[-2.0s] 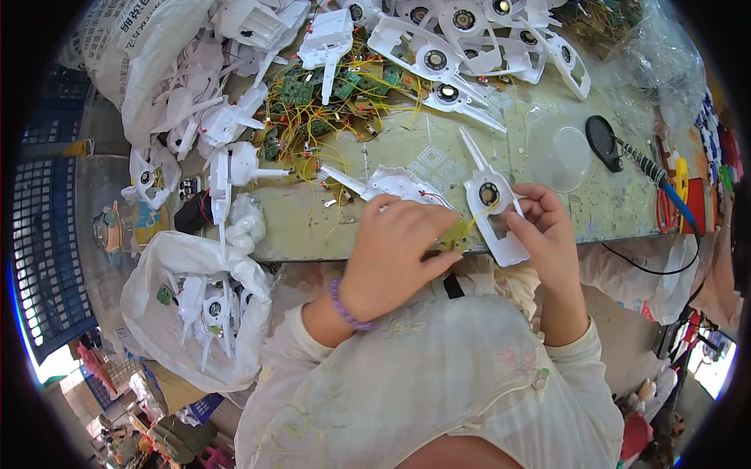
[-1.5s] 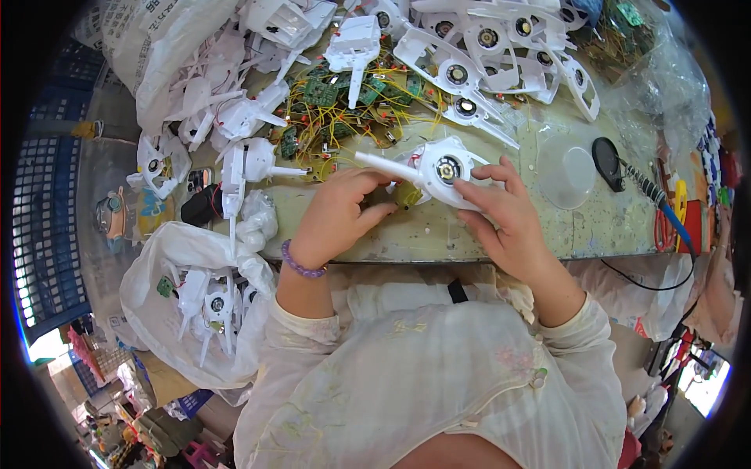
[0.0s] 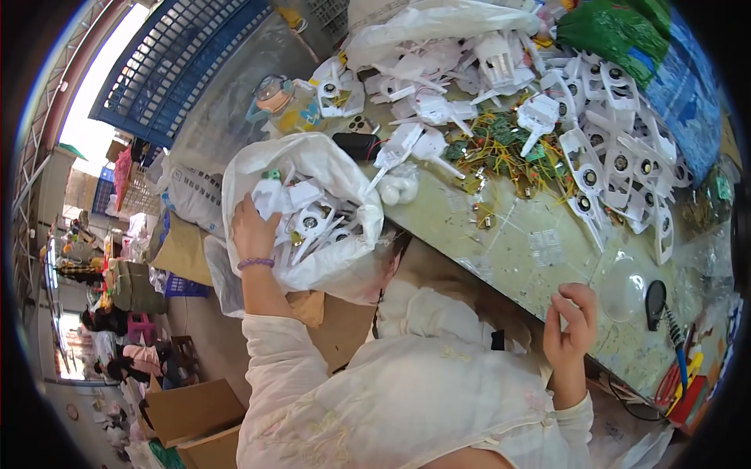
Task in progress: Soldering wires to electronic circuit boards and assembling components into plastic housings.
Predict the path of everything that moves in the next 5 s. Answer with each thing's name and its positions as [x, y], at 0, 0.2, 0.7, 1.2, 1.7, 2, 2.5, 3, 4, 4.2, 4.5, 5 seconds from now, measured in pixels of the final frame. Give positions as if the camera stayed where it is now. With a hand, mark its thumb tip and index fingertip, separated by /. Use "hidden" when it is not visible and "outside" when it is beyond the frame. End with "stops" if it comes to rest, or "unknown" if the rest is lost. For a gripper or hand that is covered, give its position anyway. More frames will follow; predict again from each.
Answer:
white back housing with antenna: [398, 148] [398, 148] [427, 166] [551, 276] [524, 281] stops
small circuit board with wires: [482, 215] [482, 215] [482, 215] [490, 217] [486, 203] [537, 231] [591, 267] [577, 281] [577, 276] stops
left hand: [276, 216]/[247, 194] [352, 191]/[337, 171] [367, 193]/[366, 186] [483, 221]/[482, 195] [489, 226]/[493, 179] [516, 268]/[529, 204] [542, 260]/[541, 272] [577, 262]/[572, 262] [549, 269]/[550, 264] [552, 275]/[554, 269] [548, 281]/[549, 277] [548, 284]/[547, 281]
right hand: [553, 306]/[556, 299] [552, 310]/[554, 303] [540, 315]/[550, 299] [538, 309]/[556, 284] [544, 295]/[558, 278] [531, 281]/[519, 272] [596, 283]/[599, 272] [582, 294]/[584, 280] [572, 280]/[576, 275] [570, 286]/[573, 284] [562, 292]/[568, 287] [563, 292]/[570, 286]

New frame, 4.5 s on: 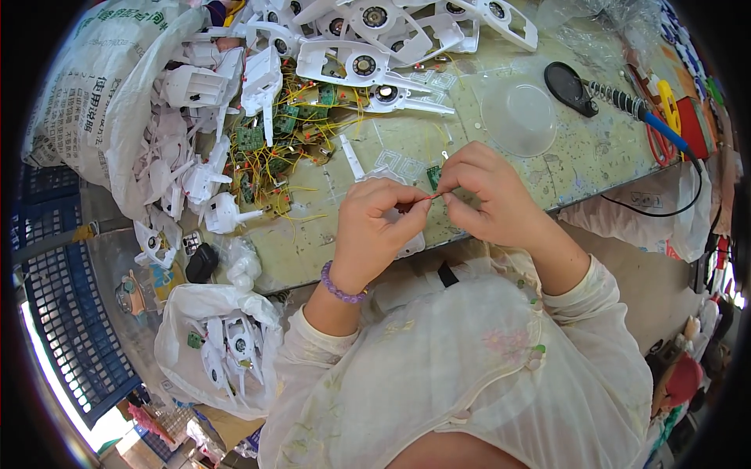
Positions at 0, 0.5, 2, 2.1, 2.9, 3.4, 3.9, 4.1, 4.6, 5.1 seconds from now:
blue-handled soldering iron: [645, 115] [645, 115] [645, 115] [645, 115] [619, 229] [521, 249] [505, 245] [503, 244] [501, 248] [499, 249]
right hand: [449, 199]/[449, 190] [451, 198]/[449, 188] [447, 191]/[446, 159] [471, 175]/[484, 156] [651, 268]/[650, 245] [537, 291]/[538, 272] [522, 287]/[522, 268] [521, 285]/[521, 266] [518, 285]/[519, 269] [516, 286]/[518, 272]

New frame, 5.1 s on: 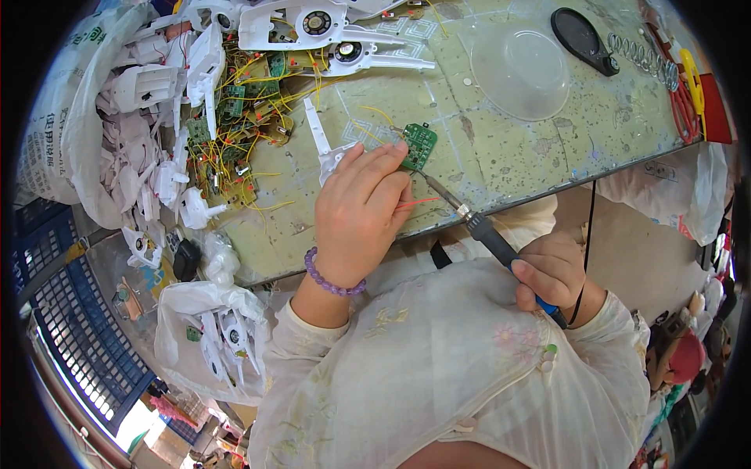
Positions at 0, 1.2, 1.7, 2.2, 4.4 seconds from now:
blue-handled soldering iron: [495, 243] [531, 229] [525, 229] [513, 231] [674, 179]
left hand: [401, 189]/[401, 178] [405, 202]/[406, 187] [403, 172]/[398, 164] stops
right hand: [517, 279]/[519, 265] [544, 271]/[551, 252] [536, 268]/[544, 251] [527, 268]/[533, 253] [677, 214]/[688, 219]

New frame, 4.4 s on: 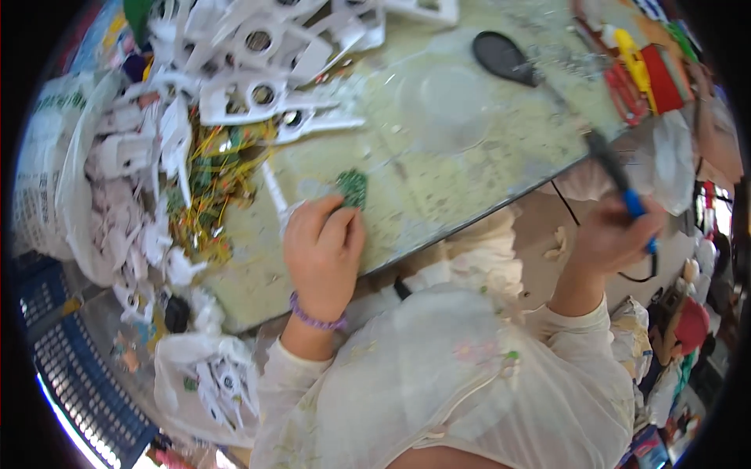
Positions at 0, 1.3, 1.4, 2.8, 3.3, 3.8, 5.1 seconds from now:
small circuit board with wires: [351, 189] [353, 192] [334, 202] [310, 223] hidden hidden hidden
blue-handled soldering iron: [613, 170] [606, 77] [606, 77] [606, 77] [607, 79] [615, 216] [454, 242]
white front housing with speaker: [425, 6] outside outside [389, 185] stops
left hand: [355, 216]/[350, 211] [350, 210]/[328, 162] [341, 216]/[313, 165] [330, 265]/[327, 246] [363, 239]/[361, 230] [373, 208]/[372, 204] [375, 202]/[373, 201]
right hand: [628, 201]/[641, 203] [441, 16]/outside [444, 10]/outside [335, 280]/[307, 282] [626, 96]/[631, 97] [651, 241]/[644, 216] [475, 260]/[481, 245]

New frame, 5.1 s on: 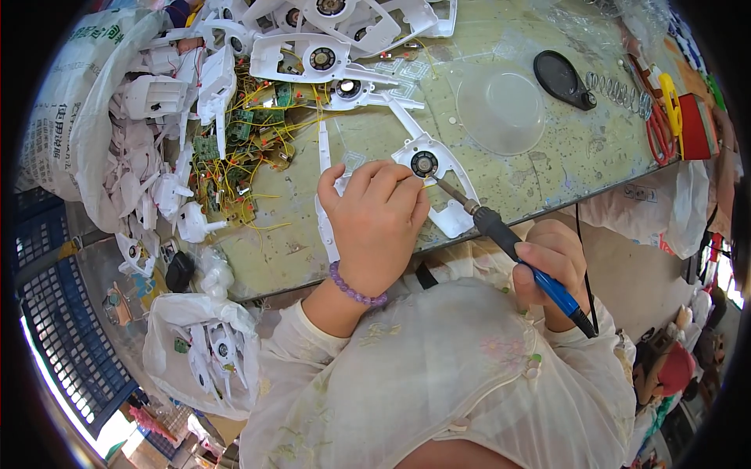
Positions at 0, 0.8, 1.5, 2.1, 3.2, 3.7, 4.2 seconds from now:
blue-handled soldering iron: [505, 238] [504, 233] [508, 229] [545, 225] [520, 231] [515, 230] [510, 230]
right hand: [507, 261]/[520, 247] [513, 258]/[522, 243] [517, 251]/[522, 238] [556, 249]/[563, 230] [527, 256]/[536, 238] [522, 252]/[531, 238] [517, 250]/[523, 238]

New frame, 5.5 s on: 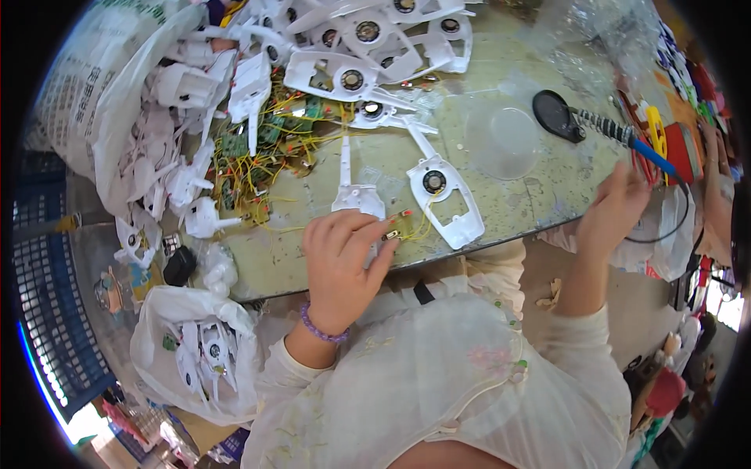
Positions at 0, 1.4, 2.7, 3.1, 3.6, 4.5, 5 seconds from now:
white back housing with antenna: [356, 202] [353, 237] [209, 362] stops
white front housing with speaker: [441, 195] [358, 215] [191, 349] stops
white back housing with antenna: hidden hidden hidden hidden [131, 189] [351, 229] [329, 226]
left hand: [385, 241]/[382, 223] [365, 223]/[328, 207] [188, 325]/[182, 341] [177, 148]/[174, 146] [147, 162]/[152, 162] [347, 215]/[331, 185] [265, 196]/[254, 178]
right hand: [610, 163]/[612, 157] [389, 247]/[392, 203] [396, 284]/[381, 275] [398, 281]/[385, 271] [394, 266]/[380, 249] [402, 227]/[389, 207] [392, 211]/[390, 185]

